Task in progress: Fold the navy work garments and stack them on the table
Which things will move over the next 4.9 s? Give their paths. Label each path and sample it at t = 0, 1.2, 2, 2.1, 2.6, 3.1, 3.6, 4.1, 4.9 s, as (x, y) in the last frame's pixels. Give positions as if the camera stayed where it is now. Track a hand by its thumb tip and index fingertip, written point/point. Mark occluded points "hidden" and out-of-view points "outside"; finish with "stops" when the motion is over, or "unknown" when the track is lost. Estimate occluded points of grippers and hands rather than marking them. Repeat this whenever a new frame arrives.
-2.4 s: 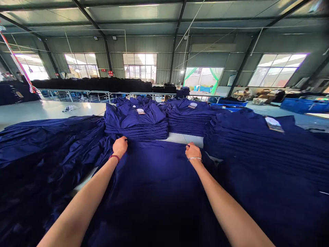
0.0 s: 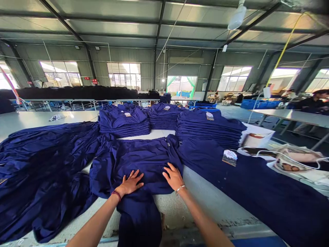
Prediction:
navy work garment: (139, 175) (131, 168) stops
low stack of folded navy garments with tag: (239, 177) (234, 176) (232, 177) (231, 177) (221, 171) (197, 157) (197, 156) (198, 158) (196, 154)
left hand: (144, 183)/(144, 174) (177, 174)/(178, 163) (175, 174)/(177, 163) (175, 174)/(177, 163) (176, 174)/(176, 163) (173, 174)/(173, 164) (178, 163)/(179, 154) (176, 161)/(180, 148) (177, 155)/(181, 146)
right hand: (165, 173)/(163, 168) (189, 156)/(188, 149) (189, 159)/(188, 147) (190, 158)/(189, 147) (182, 159)/(181, 151) (175, 155)/(173, 146) (196, 141)/(197, 141) (207, 151)/(212, 149) (206, 164)/(202, 151)

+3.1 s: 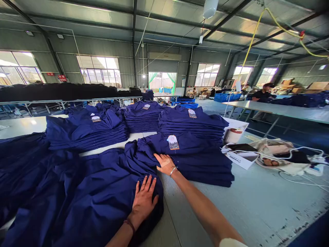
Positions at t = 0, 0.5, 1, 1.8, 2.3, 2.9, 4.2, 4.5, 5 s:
low stack of folded navy garments with tag: (182, 159) (183, 158) (186, 158) (184, 153) (183, 147) (181, 142) (182, 150) stops
left hand: (155, 195)/(156, 179) (161, 181)/(160, 167) (159, 174)/(163, 156) (160, 164)/(165, 152) (160, 158)/(165, 148) (160, 151)/(165, 142) (157, 160)/(163, 148) (156, 161)/(163, 147) (158, 158)/(158, 144)
right hand: (158, 166)/(154, 154) (180, 145)/(181, 145) (193, 156)/(197, 151) (193, 171)/(187, 155) (191, 163)/(186, 148) (187, 155)/(184, 143) unknown

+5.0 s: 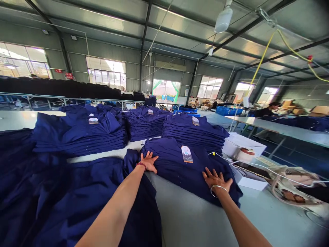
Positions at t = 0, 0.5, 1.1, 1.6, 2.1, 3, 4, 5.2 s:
navy work garment: (85, 202) (95, 220) (111, 217) (113, 215) (110, 210) (108, 214) (112, 213) (110, 235)
low stack of folded navy garments with tag: (187, 167) (191, 170) (181, 172) stops
left hand: (156, 174)/(158, 157) (111, 195)/(106, 184) (100, 206)/(99, 192) (70, 205)/(68, 195) (78, 187)/(74, 178) (66, 199)/(66, 187) (74, 183)/(78, 180) (78, 231)/(85, 211)
right hand: (204, 174)/(206, 169) (163, 176)/(161, 167) (129, 186)/(129, 177) (136, 182)/(139, 178) (124, 174)/(126, 167) (139, 162)/(140, 158) (129, 174)/(132, 171) (126, 216)/(129, 198)

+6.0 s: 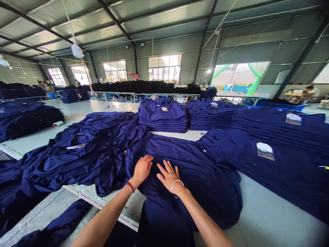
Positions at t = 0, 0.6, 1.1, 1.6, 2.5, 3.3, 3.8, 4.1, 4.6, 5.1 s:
navy work garment: (180, 185) (181, 177) (182, 174) (179, 174) (178, 182) (177, 183) (176, 181) (177, 182) (176, 182) (179, 182)
left hand: (151, 163)/(154, 158) (128, 150)/(130, 147) (138, 148)/(135, 150) (120, 140)/(119, 144) (151, 181)/(157, 171) (142, 153)/(143, 153) (140, 149)/(137, 149) (142, 160)/(141, 159) (129, 166)/(132, 167) (129, 179)/(133, 180)
right hand: (158, 174)/(158, 165) (143, 166)/(143, 159) unknown

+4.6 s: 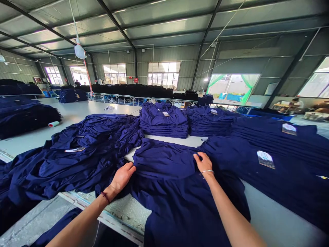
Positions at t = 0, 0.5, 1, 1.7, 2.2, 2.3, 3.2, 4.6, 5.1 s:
navy work garment: (181, 191) (184, 191) (186, 186) (187, 185) (187, 182) (186, 180) (167, 173) (174, 183) (177, 186)
left hand: (132, 172)/(135, 173) (132, 186)/(136, 188) (144, 166)/(143, 161) (127, 180)/(132, 170) (126, 184)/(134, 174) (126, 184)/(134, 174) (141, 152)/(141, 149) (151, 186)/(156, 169) (153, 182)/(164, 174)
right hand: (196, 155)/(197, 156) (202, 162)/(201, 159) (170, 178)/(168, 172) (160, 174)/(156, 173) (152, 166)/(148, 162) (146, 163)/(143, 160) (157, 155)/(157, 153) (169, 169)/(170, 161) (193, 166)/(195, 161)

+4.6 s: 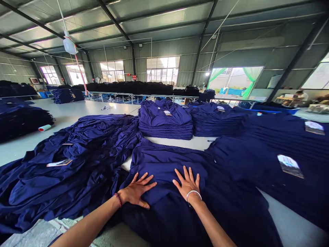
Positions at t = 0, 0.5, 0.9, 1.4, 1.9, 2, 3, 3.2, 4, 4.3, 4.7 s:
navy work garment: (180, 199) (183, 203) (186, 208) (182, 201) (180, 199) (179, 196) (178, 186) (183, 196) (176, 199) stops
left hand: (151, 206)/(157, 182) (154, 200)/(167, 189) (164, 199)/(169, 195) (162, 192)/(160, 177) (163, 191)/(160, 179) (171, 191)/(169, 179) (212, 181)/(203, 174) (210, 165)/(204, 158) (160, 170)/(154, 160) (153, 163)/(153, 159) (150, 167)/(148, 165)
right hand: (173, 179)/(174, 169) (201, 175)/(203, 168) (201, 176)/(201, 168) (190, 182)/(189, 173) (193, 184)/(190, 174) (198, 180)/(196, 171) (232, 163)/(231, 153) (213, 169)/(209, 156) (201, 220)/(197, 217) (208, 225)/(203, 215) (221, 229)/(214, 228)

